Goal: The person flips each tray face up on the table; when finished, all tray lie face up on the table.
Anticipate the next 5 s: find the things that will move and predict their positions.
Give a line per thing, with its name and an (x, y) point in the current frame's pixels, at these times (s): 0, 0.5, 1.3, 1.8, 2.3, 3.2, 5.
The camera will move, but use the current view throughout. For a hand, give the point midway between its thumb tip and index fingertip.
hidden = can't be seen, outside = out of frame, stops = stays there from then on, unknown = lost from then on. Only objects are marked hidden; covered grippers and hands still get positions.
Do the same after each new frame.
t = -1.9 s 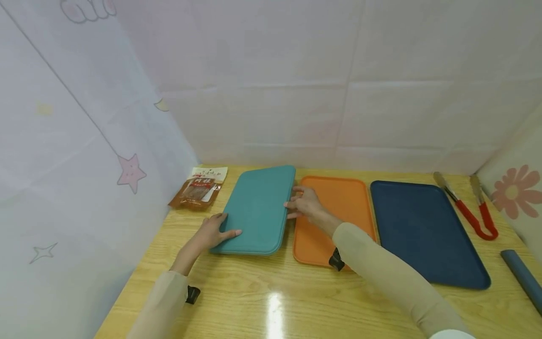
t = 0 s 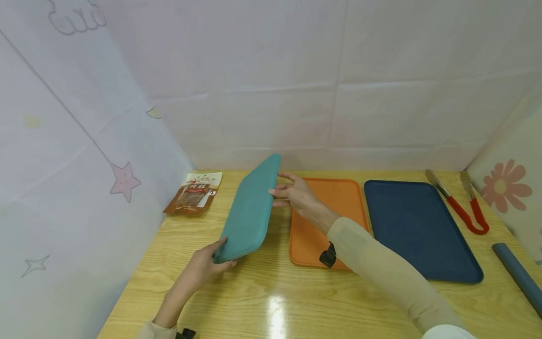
teal tray: (249, 210) (250, 208) (250, 207) (247, 209) (243, 212) (242, 212) (242, 220)
left hand: (223, 251) (225, 253) (230, 256) (229, 251) (218, 235) (214, 222) (188, 214)
right hand: (266, 182) (263, 177) (253, 171) (246, 169) (240, 170) (235, 170) (277, 224)

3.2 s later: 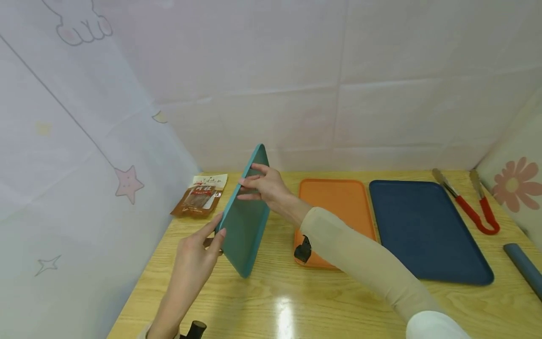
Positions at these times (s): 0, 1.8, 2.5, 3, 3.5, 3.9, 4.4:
teal tray: (245, 213) (245, 221) (249, 229) (250, 220) stops
left hand: (217, 222) (192, 215) (209, 210) (212, 202) (211, 204) (216, 200) (218, 204)
right hand: (238, 172) (280, 224) (286, 217) (282, 206) stops

